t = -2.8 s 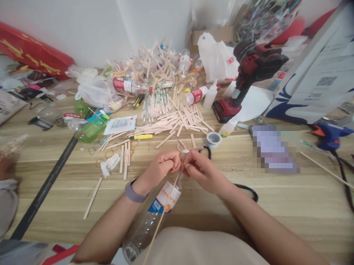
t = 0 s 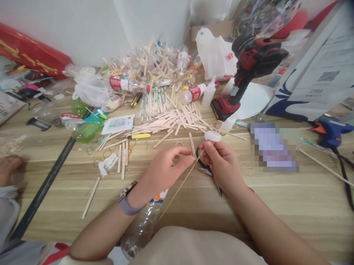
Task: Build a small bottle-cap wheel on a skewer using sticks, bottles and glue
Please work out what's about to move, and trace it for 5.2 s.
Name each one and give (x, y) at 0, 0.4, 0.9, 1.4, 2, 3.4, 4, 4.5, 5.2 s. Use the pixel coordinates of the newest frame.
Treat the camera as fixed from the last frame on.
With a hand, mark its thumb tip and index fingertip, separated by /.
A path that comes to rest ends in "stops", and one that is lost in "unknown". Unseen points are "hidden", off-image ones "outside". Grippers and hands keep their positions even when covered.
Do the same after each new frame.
wooden skewer with white bottle cap and stick blades: (183, 183) (179, 180) (177, 180) (176, 178) (176, 179) (177, 184) (177, 184) (175, 181) (176, 180)
left hand: (192, 156)/(192, 154) (192, 153)/(193, 161) (190, 154)/(191, 160) (187, 150)/(189, 156) (191, 153)/(191, 159) (185, 156)/(191, 157) (186, 157)/(184, 153) (184, 153)/(187, 157) (187, 156)/(189, 157)
right hand: (206, 142)/(200, 149) (196, 148)/(193, 152) (192, 149)/(193, 150) (190, 149)/(191, 155) (185, 154)/(186, 155) (193, 154)/(184, 154) (192, 155)/(187, 158) (191, 157)/(190, 158) (193, 156)/(192, 159)

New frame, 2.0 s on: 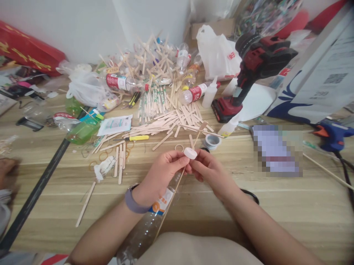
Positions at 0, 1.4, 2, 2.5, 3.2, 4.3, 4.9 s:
wooden skewer with white bottle cap and stick blades: (177, 185) (178, 191) (178, 192) (176, 188) (176, 187) (171, 185) (171, 182)
left hand: (193, 158)/(192, 164) (185, 161)/(192, 162) (187, 162)/(185, 158) (185, 157)/(188, 161) (188, 161)/(190, 162) (197, 162)/(191, 171) (192, 159)/(188, 162)
right hand: (186, 159)/(187, 159) (194, 158)/(184, 158) (193, 160)/(188, 163) (192, 162)/(192, 163) (195, 161)/(193, 164) (190, 159)/(190, 163) (191, 164)/(205, 175)

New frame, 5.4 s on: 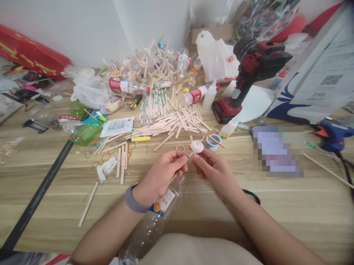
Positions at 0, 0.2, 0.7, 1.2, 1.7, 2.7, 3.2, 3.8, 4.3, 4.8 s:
wooden skewer with white bottle cap and stick blades: (172, 180) (175, 182) (173, 184) (171, 187) (168, 186) (167, 189) (168, 191) stops
left hand: (193, 157)/(188, 163) (197, 160)/(195, 164) (187, 155)/(191, 158) (195, 162)/(193, 168) (189, 156)/(185, 165) (191, 159)/(189, 164) (194, 163)/(192, 168) (189, 158)/(189, 162) (187, 159)/(187, 158) (190, 160)/(188, 160)
right hand: (192, 156)/(191, 159) (194, 156)/(195, 163) (199, 153)/(197, 159) (194, 154)/(191, 159) (189, 158)/(191, 164) (192, 161)/(198, 171) (191, 161)/(187, 161) (191, 162)/(192, 163) (188, 157)/(190, 165) (187, 159)/(190, 166)

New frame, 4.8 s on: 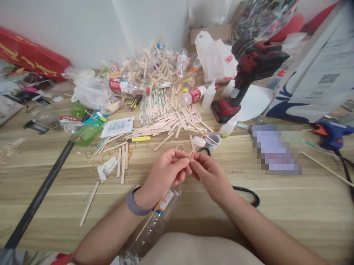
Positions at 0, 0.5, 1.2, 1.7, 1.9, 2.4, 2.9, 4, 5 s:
wooden skewer with white bottle cap and stick blades: (166, 191) (167, 192) (167, 192) (167, 190) (167, 189) (165, 189) (165, 191) (169, 186) (171, 183)
left hand: (190, 159)/(187, 159) (188, 158)/(188, 160) (191, 155)/(188, 163) (190, 162)/(184, 169) (191, 160)/(186, 164) (187, 162)/(187, 161) (192, 162)/(193, 163) (190, 162)/(188, 162) (189, 160)/(186, 165)

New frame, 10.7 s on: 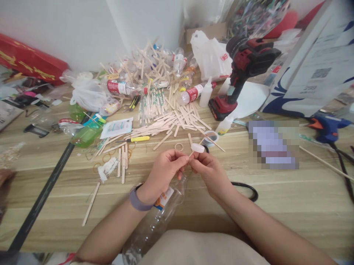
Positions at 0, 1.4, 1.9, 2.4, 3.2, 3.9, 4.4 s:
wooden skewer with white bottle cap and stick blades: (175, 177) (162, 178) (170, 181) (172, 193) (171, 171) (177, 178) (176, 178)
glue bottle with yellow label: (225, 125) (225, 125) (233, 126) (215, 156) (218, 156) (224, 152) (211, 164)
left hand: (189, 157)/(187, 161) (187, 149)/(183, 154) (191, 153)/(185, 159) (183, 167)/(183, 174) (190, 145)/(188, 153) (186, 157)/(186, 162) (184, 158)/(184, 164)
right hand: (187, 159)/(191, 165) (231, 135)/(232, 128) (222, 132)/(232, 128) (212, 164)/(208, 153) (218, 164)/(216, 154) (223, 157)/(223, 145) (202, 172)/(209, 160)

